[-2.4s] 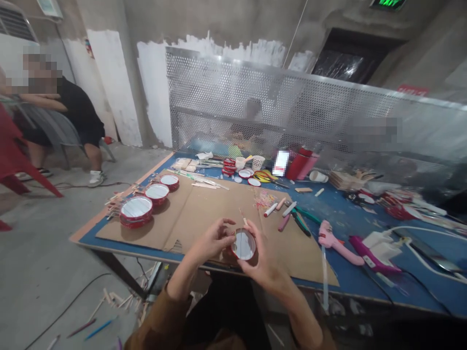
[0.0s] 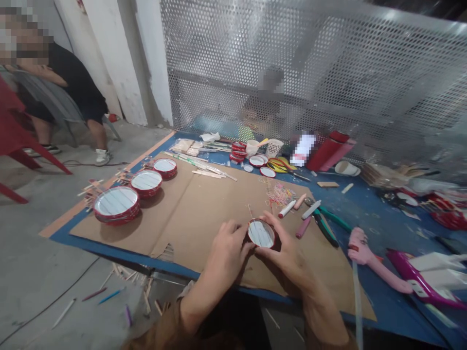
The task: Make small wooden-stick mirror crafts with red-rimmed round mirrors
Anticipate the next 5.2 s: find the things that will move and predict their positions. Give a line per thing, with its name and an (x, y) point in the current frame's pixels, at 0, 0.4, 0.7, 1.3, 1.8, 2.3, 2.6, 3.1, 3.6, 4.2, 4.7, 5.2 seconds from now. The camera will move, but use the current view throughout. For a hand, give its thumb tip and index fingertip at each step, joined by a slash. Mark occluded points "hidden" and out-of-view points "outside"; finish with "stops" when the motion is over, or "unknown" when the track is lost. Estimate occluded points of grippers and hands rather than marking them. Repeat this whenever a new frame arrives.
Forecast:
small red-rimmed round mirror: (261, 234) (259, 232) (261, 233) (260, 234) (259, 235) (256, 235) (247, 234) stops
wooden chopstick: hidden hidden hidden hidden hidden hidden hidden hidden hidden (194, 162) (205, 161) (219, 160)
clear and green chopstick wrapper: hidden hidden hidden hidden hidden hidden hidden hidden hidden hidden (205, 161) (219, 158)
left hand: (250, 242)/(254, 230) (248, 241)/(250, 231) (248, 240)/(250, 231) (247, 241)/(248, 234) (245, 238)/(247, 230) (234, 223)/(234, 212) (232, 222)/(233, 209) (230, 230)/(223, 236) (229, 228)/(223, 247) (227, 230)/(225, 249) (229, 233)/(227, 251) (213, 214)/(213, 210)
right hand: (256, 245)/(263, 213) (252, 242)/(260, 212) (252, 242)/(260, 214) (251, 242)/(255, 217) (253, 242)/(254, 215) (246, 237)/(258, 212) (238, 227)/(257, 210) (252, 189)/(249, 193) (218, 171)/(215, 172) (201, 164)/(202, 163) (213, 163)/(213, 166) (205, 151)/(218, 152)

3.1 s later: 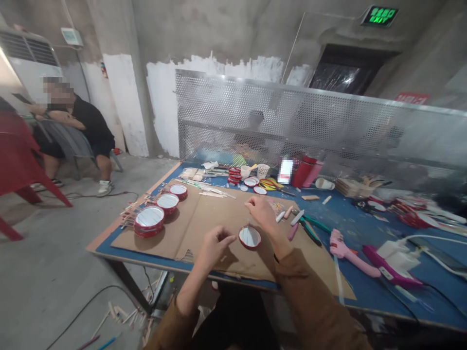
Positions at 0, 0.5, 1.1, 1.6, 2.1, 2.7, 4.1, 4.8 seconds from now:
wooden chopstick: hidden hidden (199, 186) (209, 184) (222, 183) (223, 196) (199, 214) (223, 227)
clear and green chopstick wrapper: hidden hidden hidden (209, 184) (221, 181) (222, 187) (197, 211) (223, 228)
left hand: (236, 234)/(230, 241) (234, 232)/(231, 250) (233, 232)/(233, 251) (236, 234)/(235, 252) (221, 222)/(220, 221) (228, 225)/(226, 235) (230, 245)/(230, 260) (218, 237)/(220, 233)
right hand: (248, 203)/(246, 207) (221, 191)/(217, 193) (205, 187)/(205, 186) (215, 186)/(216, 188) (211, 176)/(220, 177) (214, 192)/(222, 192) (200, 220)/(203, 228) (240, 222)/(245, 226)

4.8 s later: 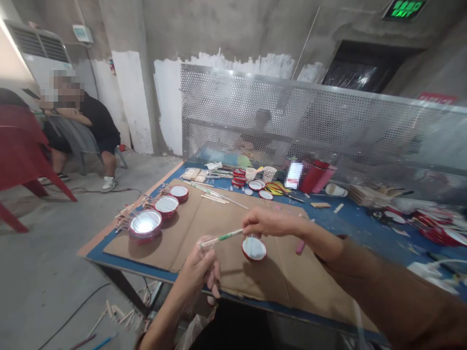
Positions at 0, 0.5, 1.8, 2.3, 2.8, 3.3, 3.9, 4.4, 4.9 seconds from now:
wooden chopstick: (225, 237) (244, 230) (243, 272) hidden hidden (228, 208) (247, 242) (245, 224) (242, 224)
wooden chopstick: hidden hidden (245, 275) hidden hidden (208, 213) hidden hidden hidden
clear and green chopstick wrapper: (225, 237) (218, 256) (208, 303) hidden hidden hidden hidden hidden hidden
left hand: (219, 249)/(221, 242) (225, 256)/(227, 262) (223, 279)/(216, 300) unknown
right hand: (244, 232)/(249, 237) (229, 248)/(231, 249) (219, 294)/(227, 298) unknown

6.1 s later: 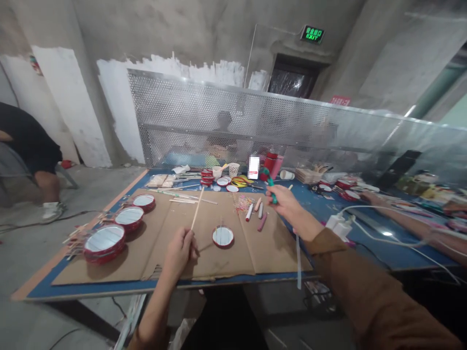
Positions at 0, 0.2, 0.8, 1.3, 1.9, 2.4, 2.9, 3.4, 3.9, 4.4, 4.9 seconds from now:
wooden chopstick: (196, 213) (190, 209) (178, 209) (182, 213) (185, 226) (221, 234) (225, 237) (226, 238) (227, 242) stops
green-handled cutting pliers: (271, 185) (234, 207) (203, 216) (205, 230) (203, 242) (261, 258) (254, 258) (252, 259) stops
left hand: (194, 231)/(195, 240) (190, 229)/(192, 236) (181, 228)/(183, 234) (187, 230)/(188, 237) (197, 243)/(193, 244) (207, 248)/(208, 258) (208, 251)/(209, 261) (208, 251)/(209, 261) (209, 254)/(209, 264) (210, 259)/(206, 262) (210, 258)/(203, 266)
right hand: (263, 184)/(270, 188) (238, 199)/(244, 205) (218, 209)/(222, 224) (220, 226)/(219, 240) (216, 231)/(212, 233) (254, 260)/(256, 252) (250, 270)/(247, 253) (249, 271)/(246, 253) (250, 270)/(246, 254) (251, 273)/(245, 268) (250, 275)/(244, 257)

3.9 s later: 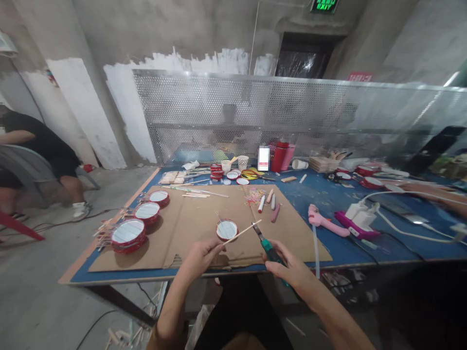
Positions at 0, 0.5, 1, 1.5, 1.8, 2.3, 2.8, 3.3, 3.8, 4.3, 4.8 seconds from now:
wooden chopstick: (241, 233) (239, 235) (241, 236) (241, 237) (242, 239) (240, 242) (243, 241) (240, 244) (243, 243) stops
green-handled cutting pliers: (268, 249) (267, 250) (268, 251) (267, 252) (269, 256) (267, 258) (267, 261) (267, 263) stops
left hand: (224, 245)/(224, 254) (225, 249)/(221, 253) (225, 248)/(219, 256) (224, 249)/(218, 258) (224, 249)/(220, 260) (224, 254)/(220, 259) (224, 250)/(218, 260) (225, 256)/(219, 260) (225, 253)/(220, 263) (226, 255)/(220, 263) (226, 254)/(219, 268)
right hand: (266, 259)/(260, 245) (267, 262)/(261, 258) (266, 264)/(259, 248) (265, 266)/(257, 250) (267, 268)/(259, 251) (265, 270)/(257, 260) (266, 269)/(259, 261) (265, 274)/(257, 264) (267, 272)/(259, 263) (266, 273)/(259, 265) (269, 275)/(260, 266)

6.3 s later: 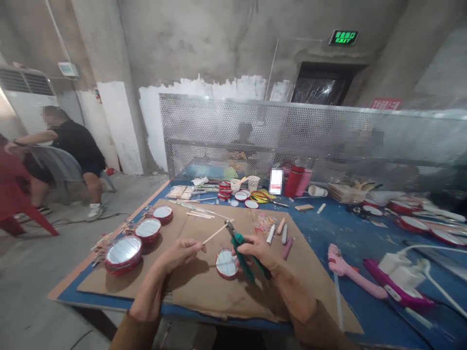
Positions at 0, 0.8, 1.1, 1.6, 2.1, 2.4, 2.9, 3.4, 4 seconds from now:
wooden chopstick: (215, 234) (210, 222) (206, 224) stops
green-handled cutting pliers: (241, 245) (255, 239) (253, 239) (233, 242) (234, 241) (251, 238) (274, 230) (326, 275) (301, 262)
left hand: (205, 244)/(204, 255) (202, 231)/(204, 236) (201, 224)/(203, 214) (218, 233)/(218, 230) (217, 230)/(216, 237) (194, 220)/(193, 222) (212, 238)/(211, 240) (207, 245)/(206, 246) (207, 252)/(207, 256)
right hand: (239, 247)/(235, 248) (247, 238)/(245, 240) (244, 239)/(243, 239) (237, 249)/(234, 231) (238, 247)/(236, 230) (253, 243)/(257, 232) (271, 232)/(281, 225) (302, 237)/(303, 229) (241, 246)/(239, 245)

